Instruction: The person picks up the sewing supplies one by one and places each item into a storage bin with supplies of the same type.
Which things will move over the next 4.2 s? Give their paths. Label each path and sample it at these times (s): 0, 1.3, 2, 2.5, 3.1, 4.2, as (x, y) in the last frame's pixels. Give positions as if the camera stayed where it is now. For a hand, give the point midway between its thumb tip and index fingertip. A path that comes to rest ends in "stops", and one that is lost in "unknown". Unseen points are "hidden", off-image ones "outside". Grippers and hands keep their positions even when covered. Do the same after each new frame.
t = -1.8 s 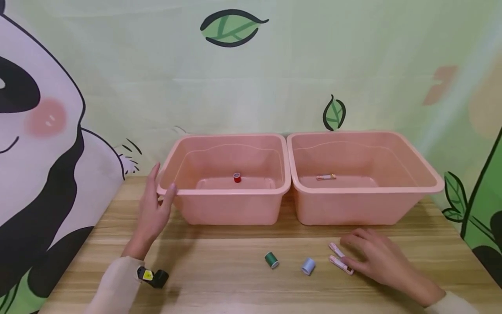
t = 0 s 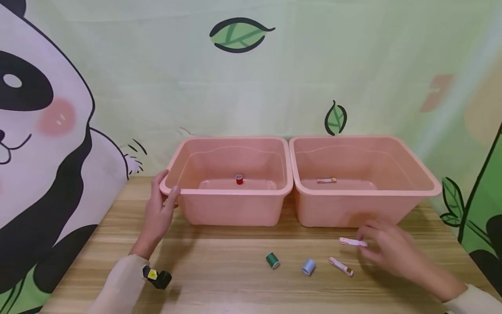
white and pink clothespin: (353, 242) (365, 229) (370, 217) (374, 190) (373, 166) (353, 141)
right hand: (347, 238) (358, 226) (362, 215) (366, 192) (366, 169) (345, 145)

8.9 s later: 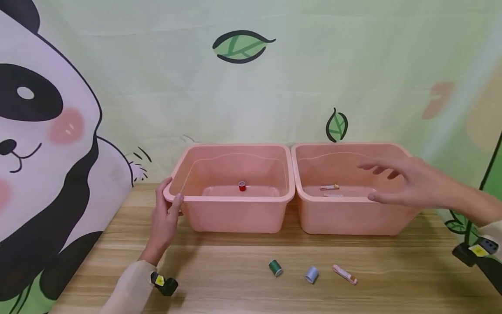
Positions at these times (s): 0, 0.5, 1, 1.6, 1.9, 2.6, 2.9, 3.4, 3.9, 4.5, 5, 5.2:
right hand: (351, 181) (352, 188) (349, 205) (343, 222) (338, 230) (332, 243) (328, 251) (330, 261) (334, 262) (337, 263) stops

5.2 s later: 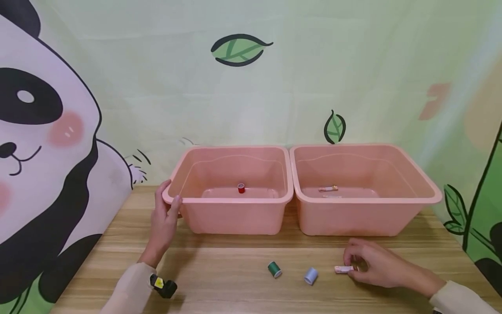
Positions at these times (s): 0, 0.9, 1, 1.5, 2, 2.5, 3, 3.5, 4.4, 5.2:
white clothespin with orange decoration: (347, 270) (356, 255) (357, 254) (360, 249) (362, 242) (364, 227) (366, 199) (360, 183) (353, 163) (356, 154)
right hand: (338, 262) (346, 247) (346, 247) (350, 242) (350, 234) (353, 221) (356, 198) (351, 182) (346, 166) (346, 157)

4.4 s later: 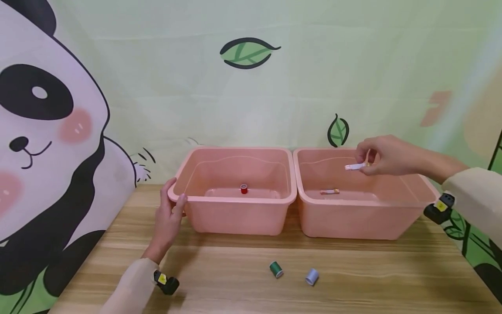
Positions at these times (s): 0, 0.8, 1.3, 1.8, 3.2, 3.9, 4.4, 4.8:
right hand: (349, 168) (349, 160) (345, 160) (340, 158) (340, 155) (335, 171) (330, 192) (323, 205)

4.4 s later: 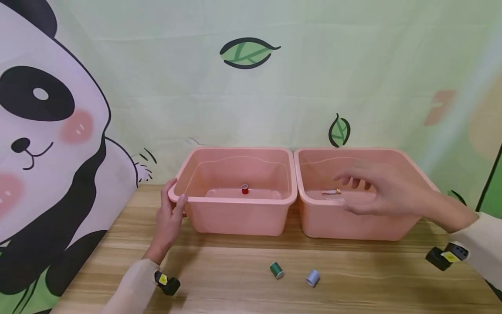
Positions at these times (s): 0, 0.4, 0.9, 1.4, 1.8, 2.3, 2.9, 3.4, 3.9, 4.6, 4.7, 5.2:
light blue thread spool: (313, 277) (313, 277) (313, 277) (313, 277) (313, 277) (313, 277) (313, 276) (313, 271) (313, 270) (313, 269) (312, 265) (312, 261)
right hand: (331, 193) (323, 206) (317, 226) (308, 243) (304, 255) (303, 260) (304, 268) (307, 266) (307, 265) (306, 261) (306, 259) (305, 255)

